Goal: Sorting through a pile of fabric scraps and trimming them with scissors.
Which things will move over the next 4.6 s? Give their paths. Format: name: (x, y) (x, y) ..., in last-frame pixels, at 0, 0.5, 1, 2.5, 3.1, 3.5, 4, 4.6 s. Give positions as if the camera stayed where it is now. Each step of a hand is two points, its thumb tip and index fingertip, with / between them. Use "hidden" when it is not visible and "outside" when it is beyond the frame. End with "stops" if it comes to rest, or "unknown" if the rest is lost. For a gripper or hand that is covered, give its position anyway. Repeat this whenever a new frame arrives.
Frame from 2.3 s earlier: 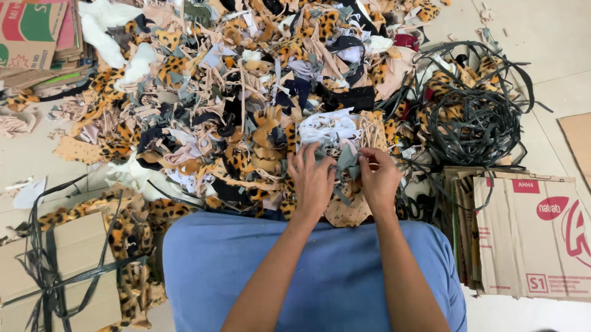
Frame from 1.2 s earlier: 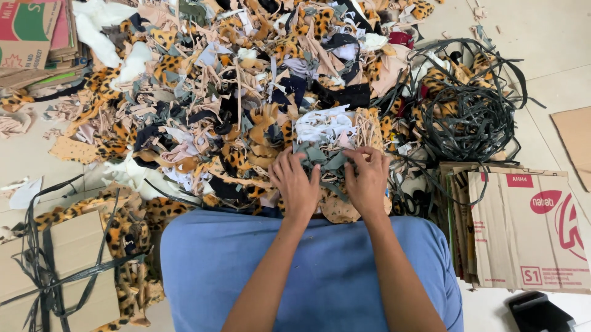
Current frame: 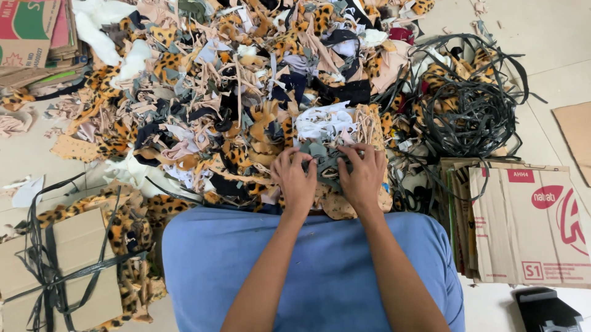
bunch of gray-green fabric scraps: (325, 160) (326, 156) (333, 155) (325, 157) (338, 156) (365, 159) (362, 157) (354, 159)
left hand: (313, 160)/(309, 163) (307, 156)/(305, 157) (330, 160)/(327, 161) (323, 155)/(323, 151) (320, 154)/(322, 156) (316, 154)/(317, 154) (327, 151)/(326, 149) (323, 154)/(317, 152)
right hand: (341, 159)/(341, 149) (342, 152)/(343, 149) (341, 154)/(350, 144) (338, 155)/(345, 149) (337, 159)/(347, 148) (347, 162)/(357, 152) (341, 160)/(349, 150) (349, 158)/(350, 149)

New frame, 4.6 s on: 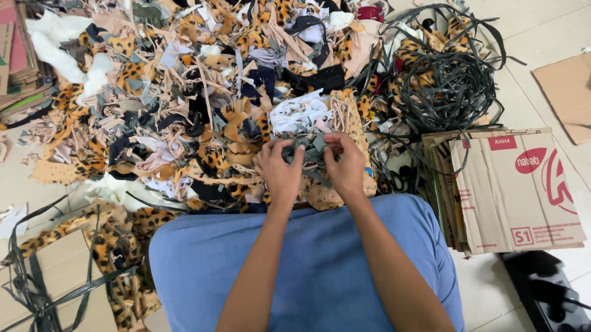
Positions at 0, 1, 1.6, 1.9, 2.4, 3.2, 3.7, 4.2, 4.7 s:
bunch of gray-green fabric scraps: (310, 151) (304, 151) (308, 157) (307, 152) (279, 151) stops
tangle of thin beige strips and dark scraps: hidden hidden hidden hidden hidden (242, 125) (315, 157) (319, 168) (321, 169)
left hand: (300, 147)/(294, 146) (296, 148)/(298, 142) (290, 156)/(287, 147) (296, 150)/(288, 134) (252, 106)/(250, 97) (248, 125)/(243, 112) (318, 168)/(302, 130) (301, 169)/(304, 163) (308, 165)/(302, 160)
right hand: (326, 148)/(325, 139) (308, 150)/(306, 135) (330, 148)/(328, 143) (333, 136)/(325, 131) (329, 129)/(319, 128) (287, 129)/(283, 119) (319, 149)/(320, 138) (340, 160)/(338, 148) (334, 164)/(332, 149)

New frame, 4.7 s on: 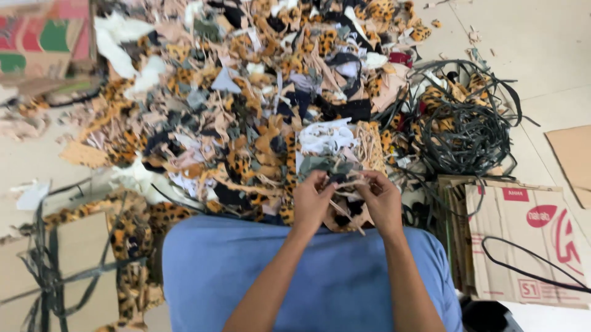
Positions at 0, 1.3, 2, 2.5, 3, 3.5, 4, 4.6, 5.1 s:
left hand: (335, 185)/(329, 180) (333, 185)/(334, 177) (335, 182)/(336, 183) (328, 182)/(329, 182) (335, 182)/(336, 176) (336, 182)/(338, 179) (329, 181)/(332, 177) (326, 182)/(324, 175) (323, 191)/(325, 189)
right hand: (359, 188)/(359, 175) (351, 183)/(351, 174) (355, 181)/(352, 173) (359, 185)/(357, 175) (352, 184)/(354, 175) (357, 180)/(362, 170) (364, 180)/(367, 170) (355, 187)/(356, 181) (370, 184)/(371, 173)

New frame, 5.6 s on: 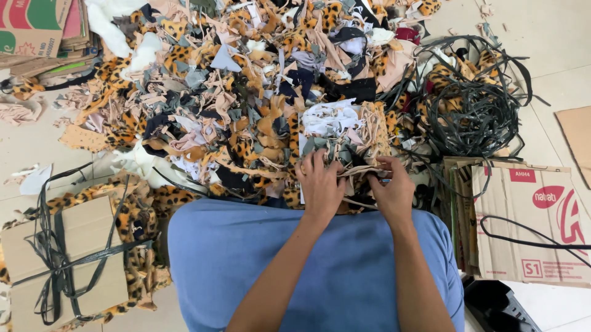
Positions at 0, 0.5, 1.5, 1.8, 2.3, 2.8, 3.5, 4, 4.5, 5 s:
tangle of thin beige strips and dark scraps: (357, 179) (355, 177) (346, 180) (348, 179) (344, 184) (341, 183) (335, 182) (333, 183) (332, 183) (361, 182)
left hand: (341, 177)/(337, 170) (339, 183)/(340, 179) (326, 163)/(323, 144) (336, 177)/(335, 163) (331, 183)/(330, 180) (315, 171)/(311, 156) (318, 166)/(307, 156) (309, 165)/(305, 165) (314, 167)/(308, 161) (357, 191)/(353, 184)
right hand: (372, 176)/(380, 159) (364, 169)/(374, 157) (360, 168)/(358, 158) (364, 177)/(356, 165) (359, 181)/(351, 182) (361, 164)/(363, 164) (352, 171)/(347, 162) (351, 170)/(344, 166) (338, 175)/(340, 175) (370, 172)/(379, 160)

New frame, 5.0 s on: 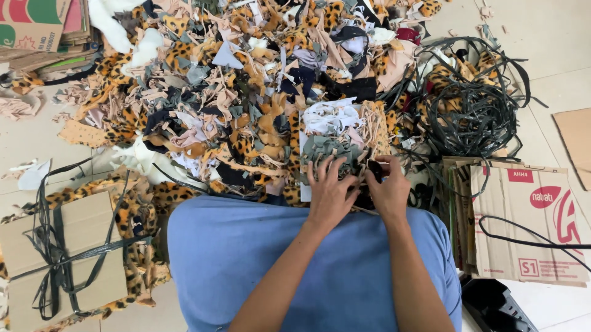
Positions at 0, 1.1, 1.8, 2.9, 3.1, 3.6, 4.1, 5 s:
tangle of thin beige strips and dark scraps: (362, 180) (369, 178) (363, 179) (355, 167) stops
handful of beige fabric scraps: hidden hidden hidden (229, 106) (239, 112) (263, 119) (338, 134) (378, 132)
left hand: (358, 188)/(353, 182) (364, 189)/(359, 179) (356, 190)/(354, 180) (234, 111)/(225, 104) (220, 112)/(206, 91) (255, 125)/(262, 123) (323, 150)/(316, 115) (384, 189)/(380, 161)
right hand: (370, 170)/(379, 159) (373, 170)/(388, 153) (376, 169)/(380, 160) (240, 129)/(216, 92) (250, 112)/(240, 107) (255, 109)/(248, 117) (337, 132)/(328, 123) (380, 130)/(389, 102)

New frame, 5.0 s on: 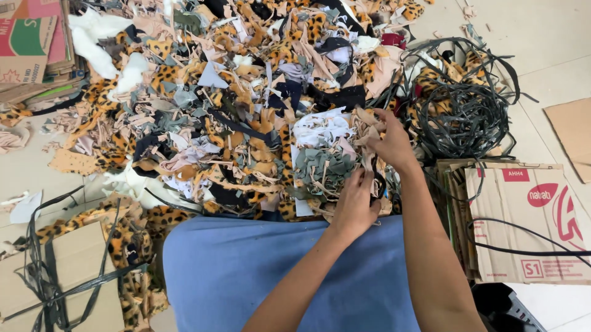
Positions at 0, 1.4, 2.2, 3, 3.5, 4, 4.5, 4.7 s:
handful of beige fabric scraps: (368, 143) (363, 138) (359, 138) (357, 140) (365, 138) (362, 139) (364, 136) (362, 134)
left hand: (378, 201)/(372, 172) (378, 194)/(372, 173) (340, 156)/(333, 134) (337, 156)/(323, 129) (338, 154)/(321, 133) (338, 154)/(323, 134) (329, 157)/(321, 136) (318, 164)/(316, 141)
right hand: (371, 141)/(377, 112) (370, 118)/(363, 116) (369, 121)/(360, 117) (353, 125)/(355, 119) (383, 122)/(372, 113) (376, 126)/(360, 118) (376, 132)/(370, 115) (353, 151)/(361, 133)

